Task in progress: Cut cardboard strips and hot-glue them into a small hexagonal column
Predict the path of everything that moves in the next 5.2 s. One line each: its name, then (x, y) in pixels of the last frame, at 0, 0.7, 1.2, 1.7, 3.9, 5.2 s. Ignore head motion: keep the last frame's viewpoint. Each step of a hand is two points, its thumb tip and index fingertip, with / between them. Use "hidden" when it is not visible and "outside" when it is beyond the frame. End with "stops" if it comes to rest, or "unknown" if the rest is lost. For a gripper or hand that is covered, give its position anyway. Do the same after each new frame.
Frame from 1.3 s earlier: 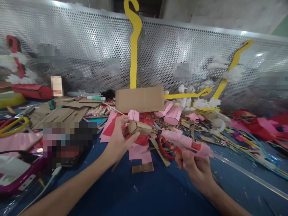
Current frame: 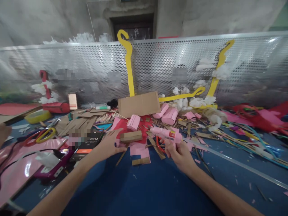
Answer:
pink hot glue gun: (167, 135) (167, 143) (171, 141) hidden (165, 145) (166, 144)
left hand: (126, 147)/(125, 131) (136, 140)/(135, 130) (135, 139)/(134, 129) (134, 139)/(134, 129) (131, 137)/(134, 130) (131, 137)/(134, 130)
right hand: (165, 139)/(163, 147) (162, 146)/(166, 160) (166, 147)/(165, 155) unknown

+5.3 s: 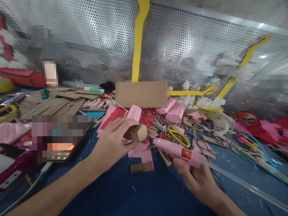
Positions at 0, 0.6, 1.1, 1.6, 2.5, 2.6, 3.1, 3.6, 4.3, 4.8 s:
hexagonal cardboard column: (137, 133) (136, 132) (133, 140) (139, 147) (140, 147) (140, 147) (141, 139) (139, 133) stops
pink hot glue gun: (179, 152) (180, 150) (186, 148) (186, 149) (187, 148) (187, 148) (192, 148) (189, 149) (184, 150) (184, 150)
left hand: (132, 136)/(139, 127) (137, 137)/(138, 124) (138, 130)/(140, 126) (144, 136)/(148, 131) (143, 142)/(150, 132) (144, 142)/(151, 132) (145, 143)/(144, 129) (144, 142)/(138, 128) (141, 140)/(138, 128) (141, 139)/(138, 126)
right hand: (172, 158)/(172, 166) (173, 158)/(180, 171) (184, 154)/(178, 166) (185, 156)/(182, 173) (189, 154)/(188, 173) (189, 153)/(185, 170) (195, 155)/(184, 175) (192, 157)/(183, 170) (182, 157)/(182, 174) (181, 157)/(181, 174)

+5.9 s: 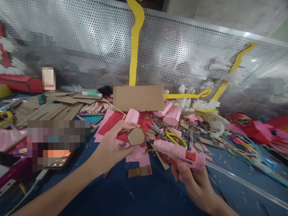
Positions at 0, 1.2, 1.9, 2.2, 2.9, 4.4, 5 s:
hexagonal cardboard column: (135, 137) (136, 139) (136, 140) (135, 143) (134, 151) stops
pink hot glue gun: (180, 154) (180, 154) (177, 153) (174, 155) (175, 148) stops
left hand: (139, 144)/(135, 132) (140, 145)/(136, 133) (140, 145)/(143, 137) (144, 153)/(145, 137) (137, 142)/(140, 130) (142, 153)/(144, 137) (143, 153)/(146, 136)
right hand: (178, 160)/(178, 178) (179, 161)/(179, 180) (178, 158)/(177, 180) (173, 163)/(174, 182) (173, 152)/(175, 175) (170, 153)/(174, 170) (171, 153)/(176, 172)

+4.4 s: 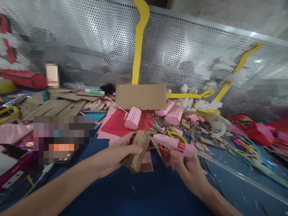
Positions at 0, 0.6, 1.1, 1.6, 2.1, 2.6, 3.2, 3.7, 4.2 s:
pink hot glue gun: (174, 145) (176, 145) (177, 144) (177, 144) (178, 144) (179, 145) (179, 145) stops
left hand: (144, 150)/(146, 135) (146, 150)/(148, 134) (145, 150)/(147, 132) (148, 146)/(147, 133) (146, 142)/(147, 130) stops
right hand: (171, 151)/(175, 167) (173, 151)/(177, 169) (174, 149)/(177, 169) (174, 150)/(177, 170) (177, 150)/(178, 171) stops

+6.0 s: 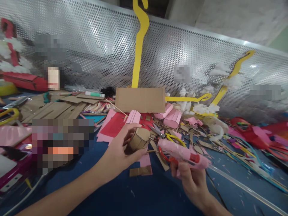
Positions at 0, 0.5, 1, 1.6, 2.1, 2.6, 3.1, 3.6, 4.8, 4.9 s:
pink hot glue gun: (182, 154) (181, 157) (181, 157) (182, 156) (182, 156) (180, 156) (178, 159) stops
left hand: (147, 148)/(141, 130) (147, 148)/(141, 131) (145, 148)/(142, 131) (145, 148)/(141, 130) (145, 148)/(141, 130) (143, 146)/(139, 129) (140, 143)/(140, 135) (138, 144)/(138, 133) (141, 148)/(141, 136) (141, 149)/(141, 136)
right hand: (180, 161)/(176, 177) (180, 165)/(176, 178) (178, 164)/(175, 177) (179, 164)/(176, 176) (178, 162)/(176, 176) (178, 162)/(175, 177) (177, 166)/(173, 180) stops

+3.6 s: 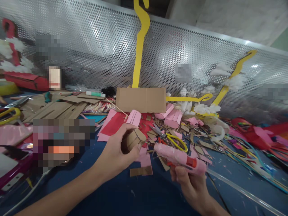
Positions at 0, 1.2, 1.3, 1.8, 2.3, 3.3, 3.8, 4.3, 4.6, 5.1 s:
left hand: (139, 144)/(139, 133) (142, 148)/(142, 136) (142, 148)/(142, 136) (139, 150)/(141, 135) (141, 149)/(142, 135) (141, 149)/(143, 135) (143, 148)/(143, 135) stops

